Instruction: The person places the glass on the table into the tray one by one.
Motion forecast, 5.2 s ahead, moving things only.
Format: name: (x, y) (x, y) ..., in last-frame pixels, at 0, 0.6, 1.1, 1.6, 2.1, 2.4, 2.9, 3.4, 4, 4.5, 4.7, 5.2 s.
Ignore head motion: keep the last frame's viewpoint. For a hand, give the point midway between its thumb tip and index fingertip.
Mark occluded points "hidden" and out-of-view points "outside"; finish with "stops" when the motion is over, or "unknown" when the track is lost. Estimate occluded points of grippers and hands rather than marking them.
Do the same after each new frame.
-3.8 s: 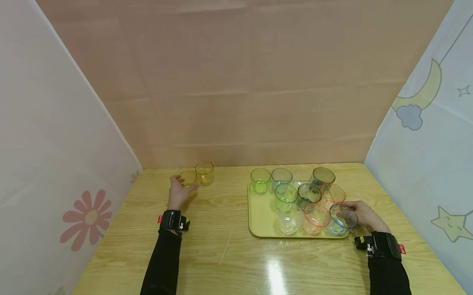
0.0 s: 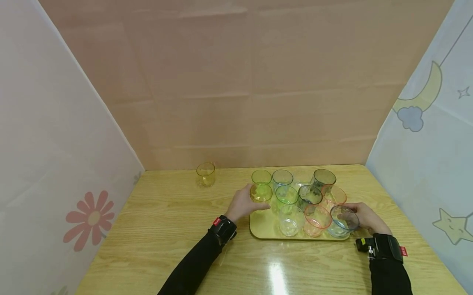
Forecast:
left hand: (268, 198) (269, 199) (266, 199) (256, 193) (235, 186) (221, 182) (206, 176) (207, 174) (208, 174) (208, 174) (207, 174) (211, 176)

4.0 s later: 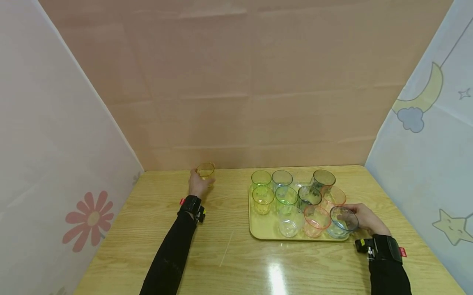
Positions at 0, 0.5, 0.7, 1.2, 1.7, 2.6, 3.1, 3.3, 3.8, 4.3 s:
yellow glass: (205, 174) (206, 174) (206, 174) (209, 177) (212, 185) (238, 203) (253, 213) (258, 216) (264, 220) (266, 221)
left hand: (207, 174) (207, 174) (207, 174) (211, 176) (217, 185) (246, 205) (260, 217) (265, 221) (269, 228) (271, 228)

